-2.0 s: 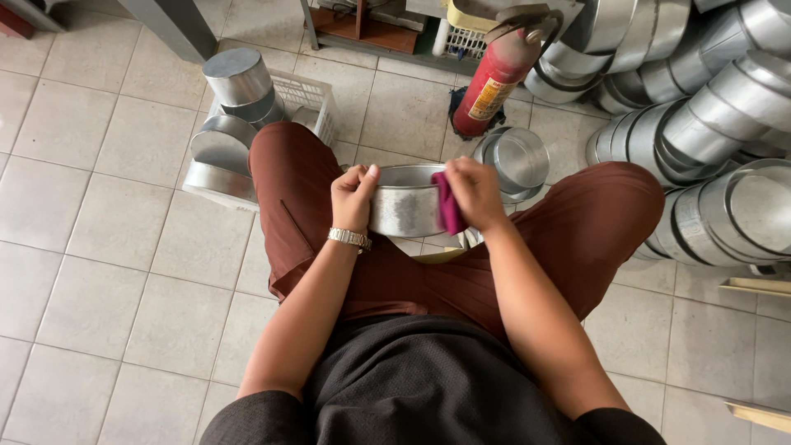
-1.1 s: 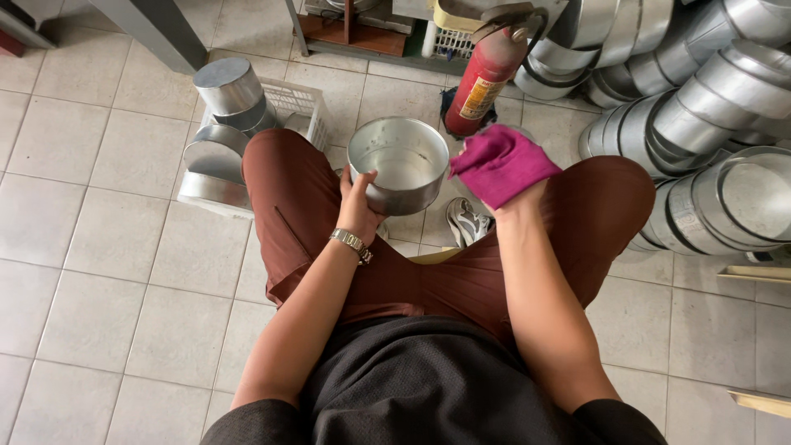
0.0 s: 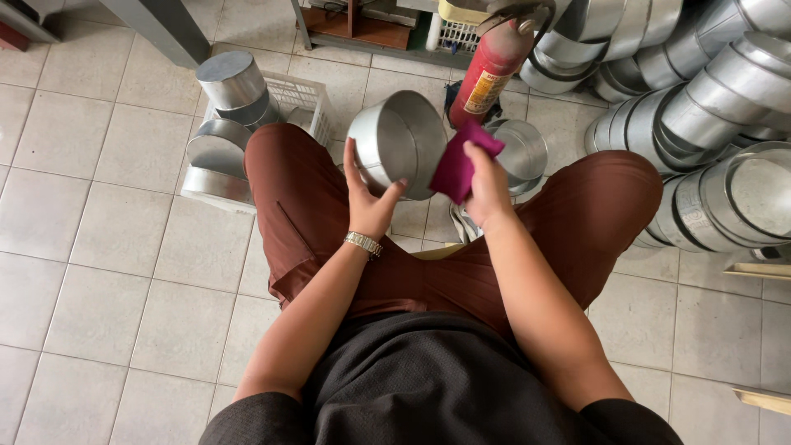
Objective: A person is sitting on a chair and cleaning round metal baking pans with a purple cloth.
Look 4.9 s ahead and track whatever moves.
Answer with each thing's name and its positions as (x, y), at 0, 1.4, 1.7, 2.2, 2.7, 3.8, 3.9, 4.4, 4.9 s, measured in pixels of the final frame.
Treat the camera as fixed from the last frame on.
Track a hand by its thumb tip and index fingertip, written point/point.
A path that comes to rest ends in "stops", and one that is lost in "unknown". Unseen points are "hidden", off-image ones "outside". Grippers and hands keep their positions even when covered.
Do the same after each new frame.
round metal baking pan: (397, 145) (434, 185) (432, 190) (425, 185) (409, 162) (400, 149) stops
purple cloth: (462, 161) (420, 160) (430, 173) (433, 175) (434, 171) (421, 168) (416, 169) (415, 173) (427, 157)
left hand: (408, 179)/(350, 133) (409, 192)/(391, 143) (417, 195)/(395, 140) (414, 190)/(389, 140) (400, 177)/(363, 132) (396, 173)/(351, 131) (391, 170)/(347, 129) (392, 170)/(346, 129) (400, 177)/(355, 129)
right hand: (463, 136)/(464, 137) (413, 201)/(406, 185) (429, 203)/(434, 197) (435, 204)/(442, 204) (447, 153)/(441, 152) (414, 199)/(421, 195) (411, 198)/(416, 194) (411, 210)/(410, 196) (430, 202)/(421, 185)

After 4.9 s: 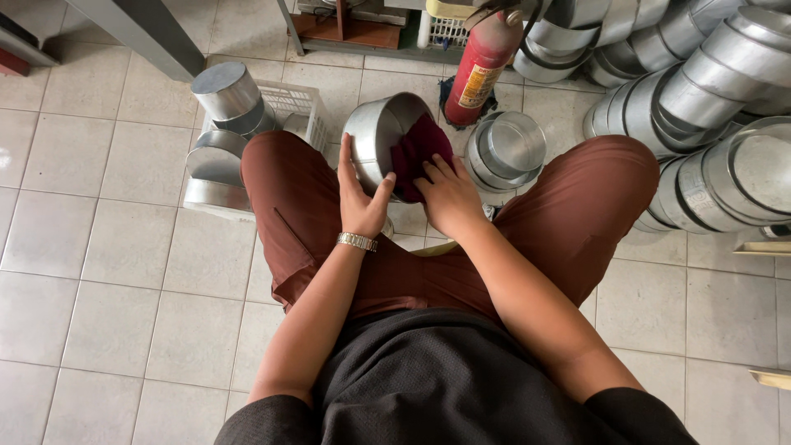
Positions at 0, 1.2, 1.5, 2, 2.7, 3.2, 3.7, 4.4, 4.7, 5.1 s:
round metal baking pan: (391, 146) (411, 154) (397, 158) (396, 149) (414, 156) (418, 160) (417, 157) (416, 159) (400, 158) (397, 152)
purple cloth: (420, 155) (391, 185) (412, 181) (395, 182) (406, 183) (391, 183) (388, 177) (396, 185) (380, 185) (451, 136)
left hand: (393, 176)/(345, 131) (394, 172)/(358, 145) (369, 161)/(343, 156) (367, 159)/(358, 153) (367, 157)/(361, 152) (369, 161)/(365, 150) (371, 164)/(361, 152) (386, 159)/(366, 157) (358, 152)/(357, 163) (360, 154)/(351, 177)
right hand: (426, 199)/(416, 182) (391, 221)/(377, 195) (408, 204)/(397, 199) (396, 204)/(379, 193) (406, 212)/(385, 191) (391, 227)/(373, 179) (383, 217)/(377, 186) (391, 213)/(380, 193) (377, 210)/(374, 204) (441, 149)/(441, 141)

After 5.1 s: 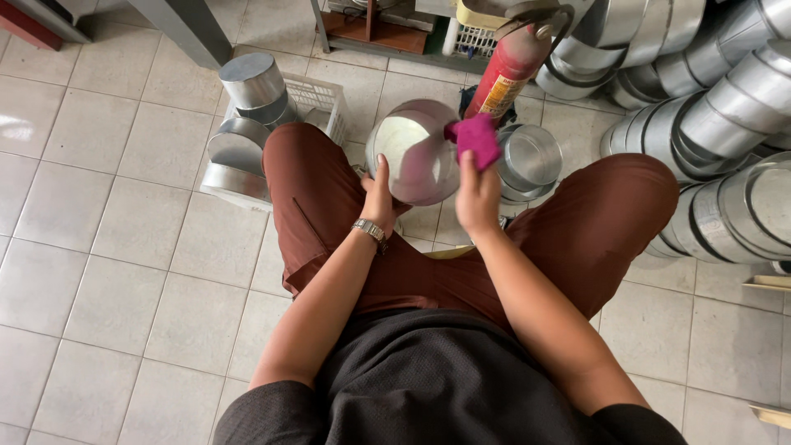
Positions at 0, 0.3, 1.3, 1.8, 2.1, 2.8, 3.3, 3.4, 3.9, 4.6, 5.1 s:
round metal baking pan: (418, 152) (454, 183) (450, 178) (445, 172) (427, 156) (394, 132) (448, 175) (449, 191) (447, 187) (411, 169) (417, 174)
purple cloth: (475, 140) (454, 151) (445, 158) (443, 156) (464, 163) (495, 131) (492, 124) (479, 127) (496, 132) (422, 148) (432, 143)
left hand: (383, 151)/(369, 173) (418, 169)/(399, 172) (420, 167)/(404, 172) (414, 160)/(398, 168) (384, 157)/(379, 171) (340, 156)/(398, 164) (390, 168)/(428, 200) (399, 176)/(429, 210) (396, 160)/(423, 164) (358, 150)/(383, 169) (360, 151)/(383, 171)
right hand: (464, 152)/(463, 145) (422, 186)/(425, 157) (435, 194)/(433, 157) (433, 186)/(435, 169) (491, 156)/(485, 139) (497, 127)/(488, 123) (507, 127)/(489, 123) (498, 130)/(480, 133) (494, 142)/(475, 147) (405, 198)/(392, 164) (410, 183)/(403, 147)

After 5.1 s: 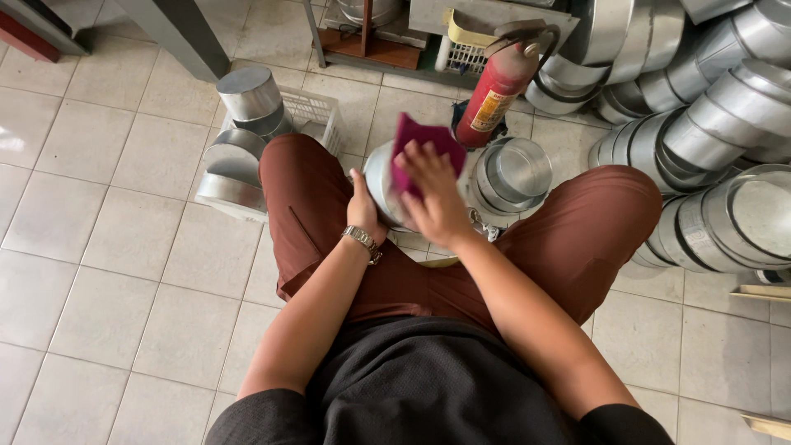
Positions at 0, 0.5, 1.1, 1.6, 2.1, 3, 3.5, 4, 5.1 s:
round metal baking pan: (412, 183) (420, 183) (417, 172) (427, 128) (281, 95) (302, 119) stops
purple cloth: (426, 153) (423, 159) (423, 161) (481, 161) (452, 174) (447, 196) (444, 198) (445, 191) (606, 110)
left hand: (356, 160)/(379, 180) (357, 164)/(384, 182) (354, 157)/(382, 172) (409, 145)/(393, 134) (256, 66)/(257, 76) (279, 95)/(265, 113) (293, 92)/(280, 102) (307, 99)/(274, 86) (495, 191)/(499, 188)
right hand: (405, 192)/(398, 157) (404, 202)/(394, 166) (408, 210)/(400, 173) (487, 157)/(482, 144) (478, 155)/(465, 153) (461, 176)/(449, 184) (460, 179)/(451, 185) (466, 173)/(457, 178) (613, 110)/(638, 133)

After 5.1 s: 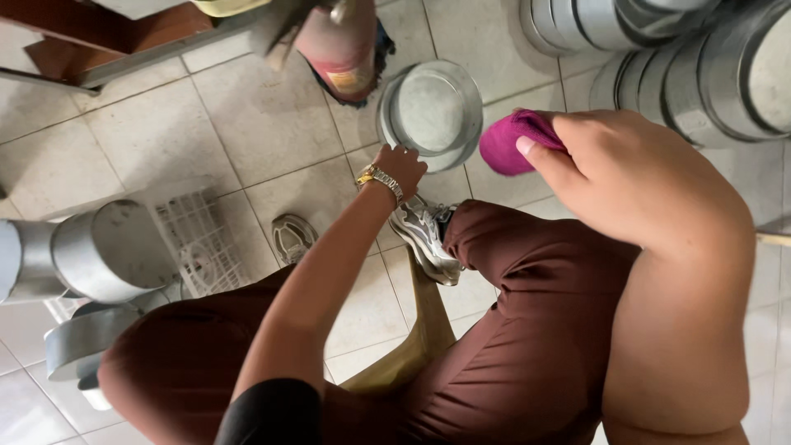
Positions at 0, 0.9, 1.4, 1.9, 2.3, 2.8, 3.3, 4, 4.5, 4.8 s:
purple cloth: (517, 140) (524, 119) (503, 18) (198, 166) outside (29, 246) (99, 258) (146, 268) (169, 261) (172, 260)
round metal baking pan with stained base: (435, 109) (425, 113) (394, 144) (201, 209) (51, 275) (144, 202) (166, 210) (207, 202) (215, 202) (219, 210)
left hand: (415, 186)/(418, 171) (428, 142)/(433, 139) (373, 200)/(355, 185) (152, 317)/(122, 288) outside (68, 278)/(90, 260) (52, 294)/(97, 282) (65, 282)/(112, 262) (76, 286)/(124, 261) (90, 282)/(136, 263)
right hand: (529, 143)/(584, 176) (545, 106)/(601, 148) (497, 71)/(492, 79) (232, 224)/(214, 160) (38, 419)/outside (112, 319)/(72, 241) (171, 356)/(138, 258) (179, 300)/(141, 272) (182, 293)/(114, 238) (185, 307)/(121, 239)

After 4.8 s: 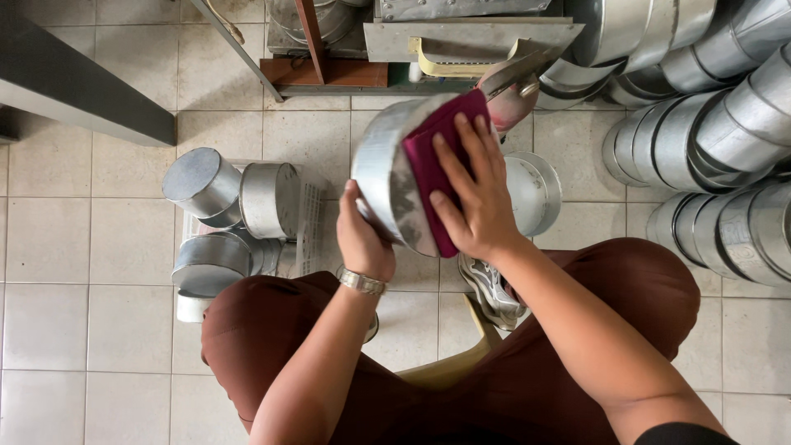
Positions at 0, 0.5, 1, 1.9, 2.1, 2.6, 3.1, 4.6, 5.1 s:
purple cloth: (445, 167) (414, 181) (438, 176) (459, 156) (476, 155) (483, 138) (490, 201) (503, 156) (484, 158)
round metal baking pan with stained base: (418, 174) (425, 171) (402, 166) (431, 189) (426, 185) (435, 192) (417, 167) (350, 163) (336, 145)
left hand: (351, 177)/(367, 182) (350, 175)/(372, 181) (336, 166)/(362, 176) (364, 183)/(382, 206) (358, 182)/(374, 208) (372, 189)/(387, 218) (321, 167)/(355, 160) (254, 166)/(281, 134) (252, 173)/(283, 150)
right hand: (429, 201)/(426, 145) (410, 221)/(408, 162) (423, 206)/(436, 147) (452, 179)/(459, 124) (498, 125)/(499, 109) (502, 139)/(477, 128) (474, 143)/(443, 128) (486, 112)/(487, 128) (525, 116)/(470, 98)

